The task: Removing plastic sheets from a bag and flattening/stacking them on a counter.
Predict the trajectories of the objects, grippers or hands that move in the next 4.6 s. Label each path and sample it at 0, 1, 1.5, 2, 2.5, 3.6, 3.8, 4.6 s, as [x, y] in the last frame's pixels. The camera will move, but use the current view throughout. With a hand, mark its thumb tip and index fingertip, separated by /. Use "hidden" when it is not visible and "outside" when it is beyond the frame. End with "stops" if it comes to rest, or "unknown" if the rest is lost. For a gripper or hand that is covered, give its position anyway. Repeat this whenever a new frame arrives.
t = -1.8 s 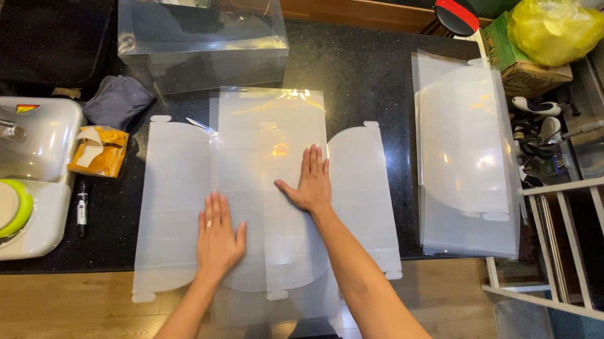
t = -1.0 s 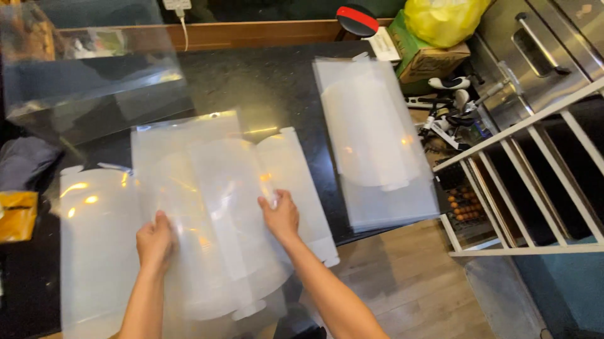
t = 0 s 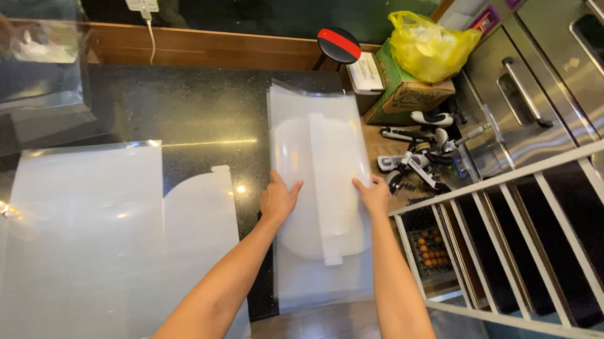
clear plastic box sheet: [323, 188] [339, 238] stops
clear plastic box sheet: [90, 250] [85, 295] [71, 315] [87, 324] outside outside outside [117, 285]
left hand: [301, 182]/[275, 178] [72, 301]/[22, 299] [67, 297]/[35, 299] [70, 290]/[38, 288] [63, 292]/[35, 289] [116, 286]/[124, 252] [172, 259]/[145, 232] [147, 268]/[113, 264]
right hand: [353, 181]/[372, 178] [279, 236]/[310, 217] [291, 236]/[315, 231] [291, 257]/[311, 249] [287, 255]/[297, 251] [214, 266]/[256, 231] [213, 264]/[248, 232] [229, 254]/[259, 241]

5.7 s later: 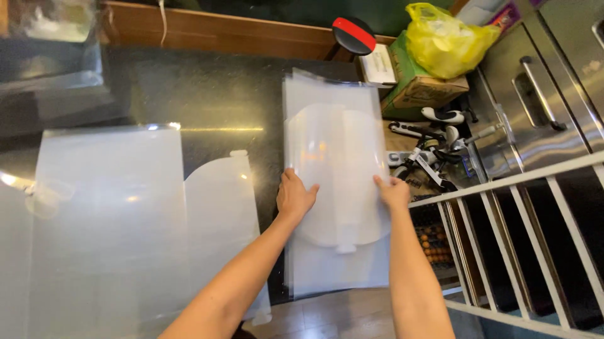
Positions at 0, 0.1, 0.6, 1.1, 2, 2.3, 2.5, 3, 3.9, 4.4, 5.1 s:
clear plastic box sheet: [338, 179] [338, 178] [272, 213] [272, 213] [272, 213] [272, 213] [272, 213] [272, 213] [272, 213] hidden hidden
clear plastic box sheet: [109, 231] [109, 231] [161, 245] [162, 231] [155, 248] [135, 252] [139, 229] [125, 207] [138, 164] [225, 95] [301, 136]
left hand: [317, 186]/[290, 172] [311, 186]/[286, 172] [80, 274]/[33, 285] [73, 272]/[39, 276] [61, 260]/[31, 253] [68, 254]/[77, 239] [80, 244]/[81, 216] [151, 203]/[110, 161] [128, 193]/[101, 184] [182, 111]/[198, 115] [280, 148]/[252, 142]
right hand: [375, 178]/[386, 181] [384, 174]/[394, 178] [286, 190]/[295, 181] [288, 199]/[312, 190] [301, 218]/[313, 210] [225, 219]/[234, 209] [193, 203]/[223, 164] [180, 183]/[198, 157] [204, 170]/[231, 162] [324, 104]/[337, 96] [352, 133]/[359, 146]

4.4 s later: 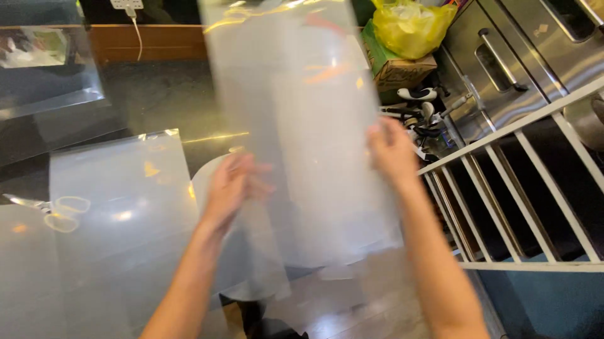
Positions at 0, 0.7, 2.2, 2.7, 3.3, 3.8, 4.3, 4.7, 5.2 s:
clear plastic box sheet: [302, 141] [342, 165] [382, 158] stops
clear plastic box sheet: [127, 235] [127, 235] [200, 261] [201, 269] [190, 294] [207, 266] [194, 236] [211, 196] [305, 156]
left hand: [248, 162]/[256, 162] [323, 179]/[292, 178] [111, 298]/[83, 303] [112, 301]/[80, 304] [146, 308]/[134, 266] [192, 261]/[164, 229] [218, 232]/[173, 201] [196, 258]/[171, 240] [241, 172]/[245, 174]
right hand: [369, 132]/[375, 122] [377, 153]/[384, 163] [313, 213]/[330, 203] [318, 216]/[332, 206] [315, 224]/[323, 221] [238, 237]/[259, 194] [249, 247]/[262, 217] [256, 218]/[276, 197] [349, 156]/[364, 146]

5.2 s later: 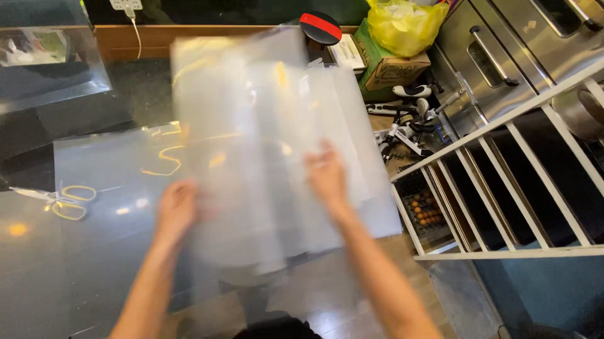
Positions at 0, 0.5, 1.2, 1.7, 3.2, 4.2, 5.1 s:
clear plastic box sheet: [250, 165] [334, 149] [383, 61] stops
clear plastic box sheet: [127, 235] [127, 235] [127, 235] [248, 214] [235, 245] [238, 246] [291, 166]
yellow-handled scissors: [55, 199] [55, 199] [55, 199] [55, 199] [55, 199] [55, 199] [98, 217]
left hand: [192, 186]/[198, 187] [319, 160]/[296, 157] [142, 287]/[101, 308] [158, 296]/[132, 301] [215, 231]/[169, 213] [156, 229]/[147, 218] [134, 239]/[133, 226]
right hand: [306, 155]/[321, 142] [367, 138]/[376, 134] [373, 125]/[377, 122] [331, 182]/[351, 171] [237, 218]/[244, 188] [266, 212]/[288, 204] [334, 151]/[340, 155]

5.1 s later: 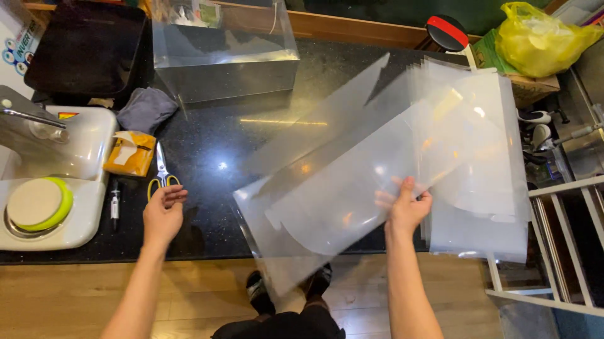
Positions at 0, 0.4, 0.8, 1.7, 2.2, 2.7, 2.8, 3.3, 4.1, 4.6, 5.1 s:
clear plastic box sheet: [354, 179] [340, 157] [317, 145] [331, 171] [342, 174] [349, 178] [348, 179] [343, 143] [356, 126] [358, 134] [352, 132]
yellow-handled scissors: [162, 174] [262, 101] stops
left hand: [185, 202]/[187, 189] [255, 142]/[281, 159] [280, 179]/[280, 161] [288, 133]/[257, 132] [284, 120]/[282, 104] [327, 119]/[302, 104] [327, 119]/[302, 101] [306, 130]/[290, 113] [381, 184]/[352, 144] [364, 185]/[351, 148] [275, 155]/[245, 156]
right hand: [408, 179]/[411, 184] [400, 213]/[386, 222] [422, 134]/[423, 125] [361, 95]/[367, 95] [364, 112]/[364, 92] [349, 118]/[365, 97] [349, 118]/[366, 97] [391, 117]/[401, 112] [437, 103]/[425, 107] [373, 133]/[396, 111] [363, 130]/[387, 107]

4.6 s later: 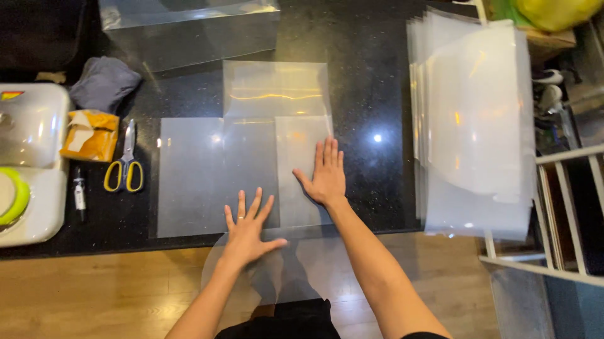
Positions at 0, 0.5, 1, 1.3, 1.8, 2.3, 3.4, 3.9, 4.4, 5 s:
clear plastic box sheet: [276, 174] [271, 169] [265, 180] [262, 174] [268, 182] [258, 168] [275, 145] [274, 158] [271, 157] [242, 182]
left hand: [282, 244]/[265, 196] [174, 208]/[135, 212] [166, 221]/[131, 220] [147, 207]/[126, 219] [234, 176]/[204, 151] [252, 209]/[217, 172] [217, 205]/[194, 202] [217, 265]/[202, 248] [234, 255]/[230, 220] [231, 311]/[209, 247]
right hand: [295, 170]/[322, 140] [282, 168]/[311, 135] [276, 162]/[302, 135] [274, 157]/[302, 127] [274, 163]/[299, 130] [273, 144]/[294, 117] [352, 194]/[370, 192] [352, 246]/[357, 230] [333, 249]/[323, 224] [294, 275]/[301, 237]

